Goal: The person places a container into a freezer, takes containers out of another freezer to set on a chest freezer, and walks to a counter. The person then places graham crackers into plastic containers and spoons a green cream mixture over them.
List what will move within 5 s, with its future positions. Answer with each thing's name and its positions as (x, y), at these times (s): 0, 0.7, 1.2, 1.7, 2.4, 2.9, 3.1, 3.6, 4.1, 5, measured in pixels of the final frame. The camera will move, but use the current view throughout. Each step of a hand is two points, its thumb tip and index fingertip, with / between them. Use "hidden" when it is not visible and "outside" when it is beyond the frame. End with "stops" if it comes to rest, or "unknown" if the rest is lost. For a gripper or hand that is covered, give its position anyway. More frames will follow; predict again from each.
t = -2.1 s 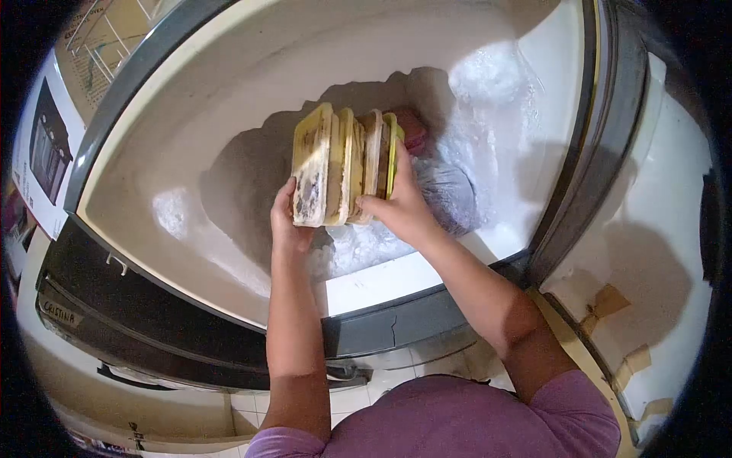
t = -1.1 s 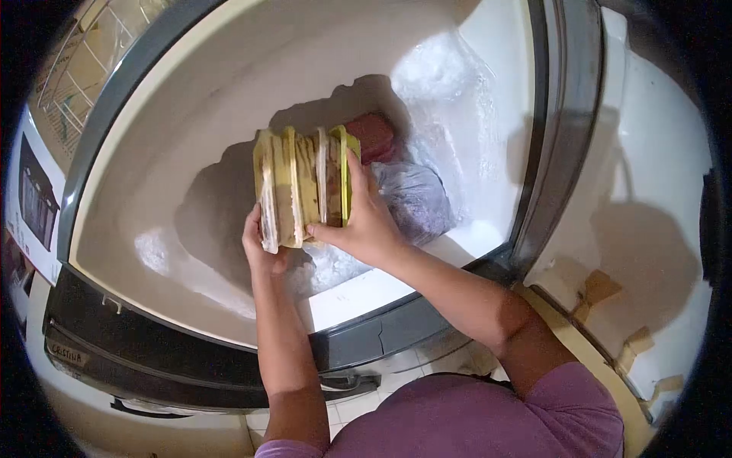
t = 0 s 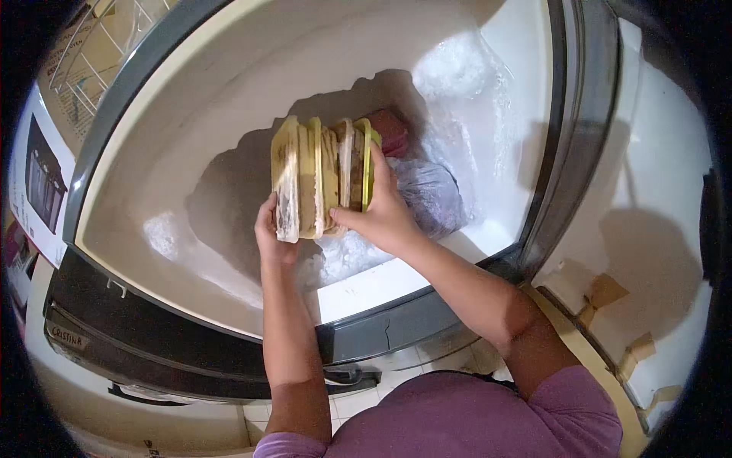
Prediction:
stack of yellow cookie-topped dessert tubs: (305, 179) (305, 178) (307, 177) (306, 178) (300, 183) (269, 188) (265, 190) (272, 248) (476, 435) hidden
stack of brown and green dessert tubs: (358, 168) (361, 161) (363, 162) (362, 162) (364, 165) (370, 175) (369, 174) (457, 250) outside hidden
left hand: (272, 197)/(291, 187) (274, 196)/(292, 186) (272, 195)/(290, 184) (273, 195)/(293, 185) (273, 194)/(291, 189) (259, 199)/(282, 184) (253, 198)/(274, 183) (258, 274)/(293, 244) (424, 428)/(463, 413) unknown

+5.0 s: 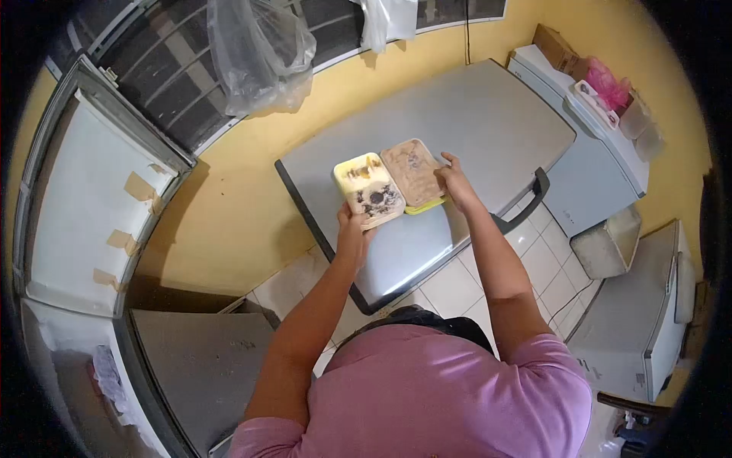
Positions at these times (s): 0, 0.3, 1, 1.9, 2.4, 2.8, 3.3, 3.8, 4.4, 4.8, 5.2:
stack of yellow cookie-topped dessert tubs: (369, 190) (380, 176) stops
stack of brown and green dessert tubs: (414, 175) (423, 158) stops
pink dessert tub: (98, 378) (98, 378) (98, 378) (98, 378) (98, 378) (101, 380) (100, 383) (85, 382) (277, 215) (351, 174) (360, 171)
half pink, half cookie dessert tub: hidden hidden hidden hidden hidden hidden (104, 388) (97, 386) (197, 300) (384, 173) (394, 171)
left hand: (364, 213)/(354, 199) (349, 212)/(336, 199) (132, 324)/(114, 310) (93, 390)/(91, 392) (106, 402)/(106, 406) (97, 384)/(103, 389) (87, 391)/(91, 384) (88, 401)/(91, 393) (251, 246)/(243, 222) (317, 190)/(328, 187) (321, 176)/(335, 177)
right hand: (437, 169)/(442, 154) (406, 126)/(406, 95) (121, 414)/(98, 389) (97, 309)/(99, 265) (202, 259)/(208, 235) (207, 261)/(214, 236) (206, 265)/(212, 241) (178, 299)/(167, 278) (300, 216)/(285, 208) (374, 200)/(388, 152) (377, 213)/(397, 149)

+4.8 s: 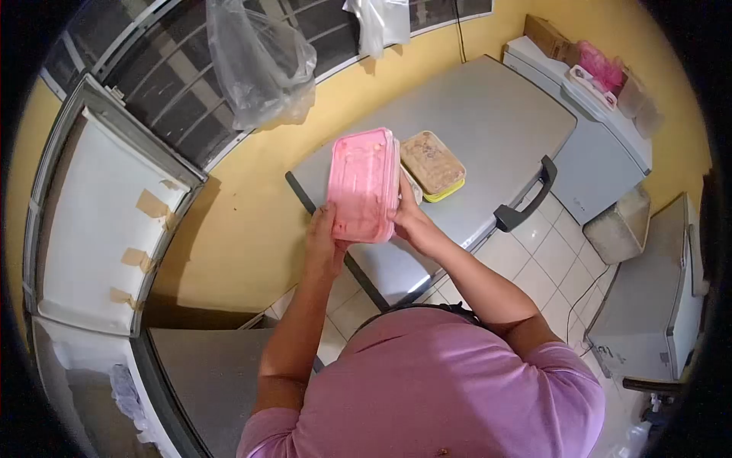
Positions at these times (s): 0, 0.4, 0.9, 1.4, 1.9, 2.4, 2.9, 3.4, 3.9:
pink dessert tub: (363, 185) (371, 182) (376, 178) (369, 182) (372, 175) (372, 171) (325, 172) (333, 198) (342, 210)
half pink, half cookie dessert tub: (396, 183) (404, 182) (409, 181) (404, 182) (406, 172) (405, 182) (430, 162) (431, 158) (440, 155)
left hand: (331, 204)/(341, 200) (334, 189)/(347, 189) (349, 190)/(347, 206) (346, 197)/(349, 215) (351, 194)/(356, 211) (348, 185)/(362, 194) (303, 187)/(307, 190) (315, 208)/(315, 213) (333, 223)/(327, 221)
right hand: (387, 210)/(398, 163) (391, 223)/(406, 159) (386, 226)/(423, 152) (390, 226)/(414, 159) (395, 207)/(411, 165) (410, 204)/(411, 170) (461, 194)/(456, 164) (465, 191)/(459, 161) (476, 180)/(461, 164)

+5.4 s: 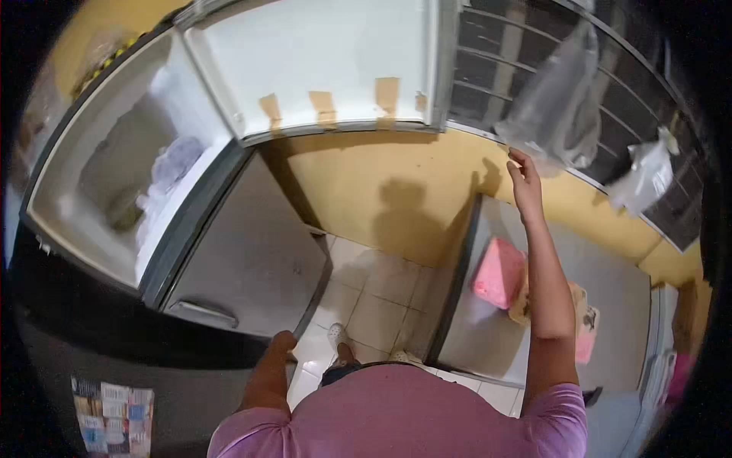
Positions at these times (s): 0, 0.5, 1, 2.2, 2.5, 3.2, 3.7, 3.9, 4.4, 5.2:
freezer door with taped lining: (320, 63) (325, 58) (142, 214) (128, 196) (128, 196) hidden hidden hidden hidden hidden
left hand: (295, 342)/(292, 340) (283, 410)/(282, 412) (258, 384)/(262, 380) (430, 418)/(436, 405) (385, 413)/(394, 402) (390, 392)/(399, 389) outside outside outside unknown
right hand: (509, 164)/(510, 151) (469, 107)/(454, 109) (370, 359)/(372, 342) outside outside outside outside outside outside unknown

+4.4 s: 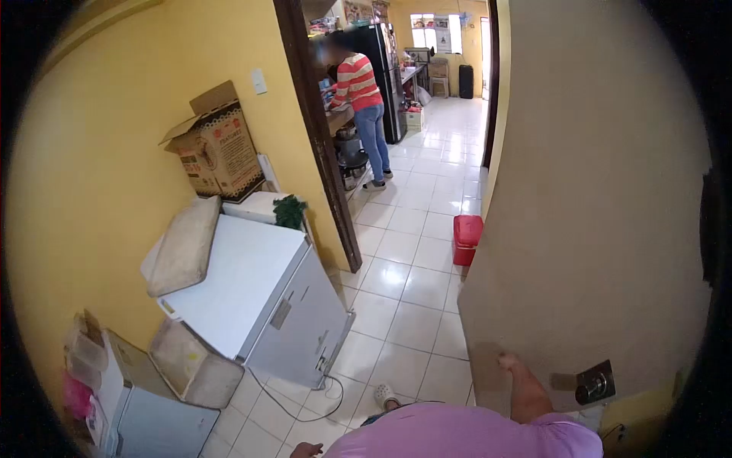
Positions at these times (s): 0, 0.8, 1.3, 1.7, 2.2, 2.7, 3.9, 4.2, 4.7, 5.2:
left hand: (321, 440)/(316, 448) (371, 229)/(366, 232) (367, 199)/(364, 205) (409, 141)/(408, 143) (407, 131)/(404, 136) (435, 98)/(434, 99) (431, 81)/(430, 82) (423, 78)/(422, 79) (402, 66)/(399, 65) (408, 68)/(406, 68)
right hand: (497, 358)/(499, 358) (455, 238)/(457, 244) (457, 176)/(463, 178) (477, 167)/(480, 170) (473, 127)/(475, 129) (482, 124)/(483, 126) (468, 93)/(469, 94) (461, 87)/(462, 88) (436, 69)/(436, 69) (433, 71)/(433, 72)

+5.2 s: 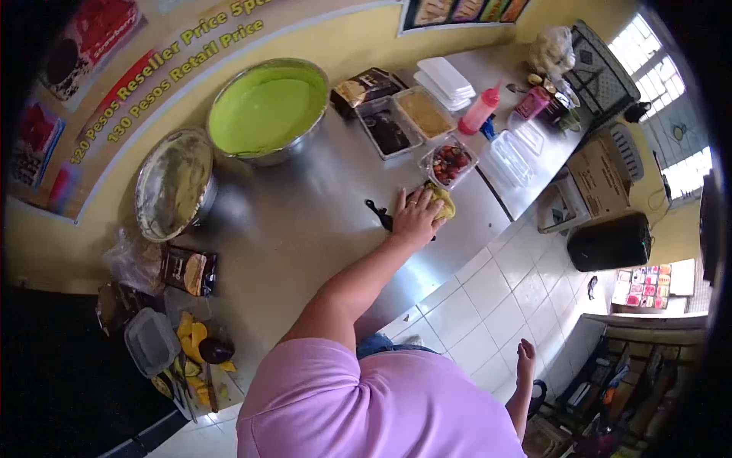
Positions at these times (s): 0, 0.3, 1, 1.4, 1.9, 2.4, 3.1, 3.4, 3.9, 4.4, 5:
yellow cloth with black trim: (432, 205) (274, 192) (413, 255) (276, 339) (482, 206) (231, 330) (283, 180) (247, 188) (373, 273) (468, 200) (513, 223)
clear plastic container: (511, 158) (511, 158) (511, 158) (511, 158) (511, 158) (508, 159) (547, 215) (563, 232) (549, 157) (550, 175) (453, 229)
left hand: (442, 221)/(439, 200) (288, 205)/(271, 192) (432, 284)/(426, 269) (306, 330)/(283, 331) (493, 227)/(493, 210) (254, 332)/(231, 332) (290, 190)/(280, 175) (270, 191)/(251, 182) (391, 299)/(383, 278) (485, 212)/(474, 189) (490, 257)/(431, 227)
right hand: (519, 345)/(521, 340) (516, 287)/(515, 281) (535, 164)/(530, 155) (557, 165)/(554, 156) (529, 172)/(535, 164) (519, 176)/(516, 183) (564, 242)/(557, 237) (576, 265)/(573, 257) (569, 185)/(563, 171) (569, 200)/(563, 177) (474, 247)/(464, 193)

